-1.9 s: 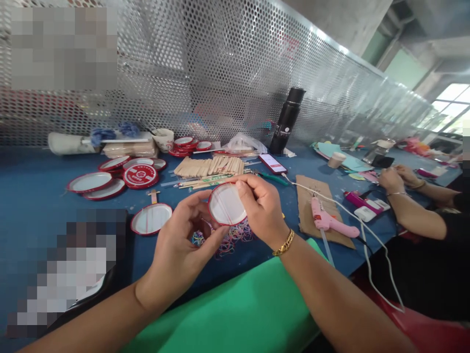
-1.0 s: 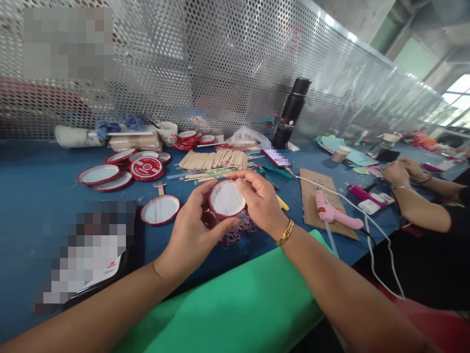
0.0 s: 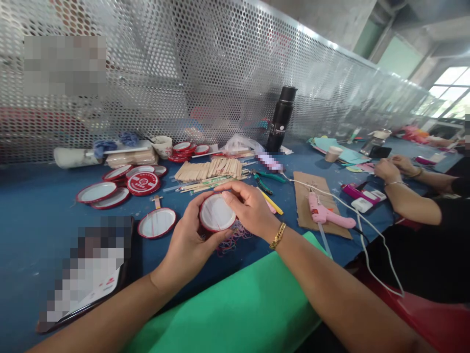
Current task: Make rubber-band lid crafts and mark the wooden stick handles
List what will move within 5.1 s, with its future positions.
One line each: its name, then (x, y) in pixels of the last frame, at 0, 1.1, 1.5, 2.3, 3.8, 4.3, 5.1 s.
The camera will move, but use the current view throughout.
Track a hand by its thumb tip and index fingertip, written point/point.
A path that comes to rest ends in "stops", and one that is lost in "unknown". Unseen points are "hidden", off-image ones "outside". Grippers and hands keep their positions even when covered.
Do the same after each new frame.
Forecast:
red-rimmed white jar lid: (217, 212) (200, 202) (184, 205) stops
peach marker pen: hidden hidden hidden (245, 193) (227, 210) (234, 204) (255, 161)
left hand: (229, 226)/(213, 194) (232, 244)/(235, 224) (238, 250)/(244, 249) (242, 254)/(243, 263) (222, 225)/(217, 240) (227, 229)/(221, 249) (218, 219)/(225, 207)
right hand: (223, 194)/(214, 195) (214, 193)/(206, 189) (202, 184)/(196, 186) (247, 186)/(246, 190) (229, 202)/(234, 204) (222, 197)/(228, 214) (247, 162)/(242, 162)

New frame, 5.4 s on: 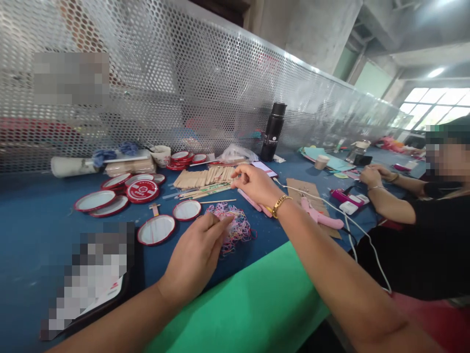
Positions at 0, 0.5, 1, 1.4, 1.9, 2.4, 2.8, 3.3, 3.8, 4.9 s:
peach marker pen: (243, 177) (240, 205) (244, 181) (225, 171) (217, 166) (232, 185) (234, 171) (235, 186) (232, 151) (241, 191)
small pale pen cap: (219, 221) (217, 226) (236, 197) (245, 209) (245, 209) (245, 209) (245, 209) (245, 209) (245, 209) hidden
flat wooden craft stick: hidden hidden hidden hidden (212, 175) (214, 211) (208, 210) (203, 208) stops
spare wooden craft sticks: hidden hidden hidden hidden (213, 175) (215, 207) (212, 206) (207, 204) (213, 162) (214, 181)
left hand: (225, 231)/(237, 218) (221, 222)/(215, 228) (227, 229)/(228, 227) (232, 237)/(233, 242) (232, 241)/(234, 246) (222, 221)/(220, 216) (217, 221)/(221, 238) (216, 216)/(219, 233) (212, 212)/(221, 224) (213, 214)/(222, 227)
right hand: (236, 183)/(232, 181) (223, 227)/(226, 216) (238, 196)/(242, 192) (226, 175)/(220, 174) (220, 174)/(217, 176) (211, 206)/(222, 192) (217, 175)/(229, 172) (212, 196)/(225, 195) (224, 153)/(229, 154) (246, 205)/(241, 202)

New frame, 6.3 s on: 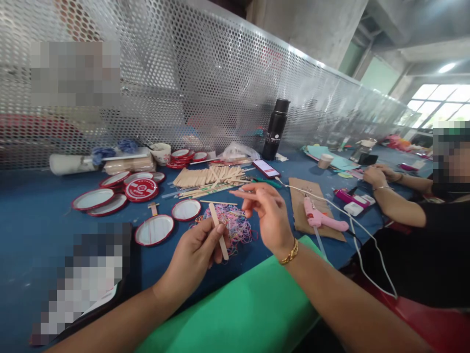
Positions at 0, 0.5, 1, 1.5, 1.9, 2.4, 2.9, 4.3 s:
peach marker pen: (251, 196) (245, 214) (245, 211) (242, 214) (241, 215) (243, 211) (241, 215) (245, 211)
right hand: (259, 186)/(244, 189) (237, 209)/(236, 216) (236, 209)/(233, 215) (232, 210)/(232, 216) (232, 210)/(231, 215) (234, 208)/(232, 215) (232, 210)/(232, 216) (236, 208)/(238, 216)

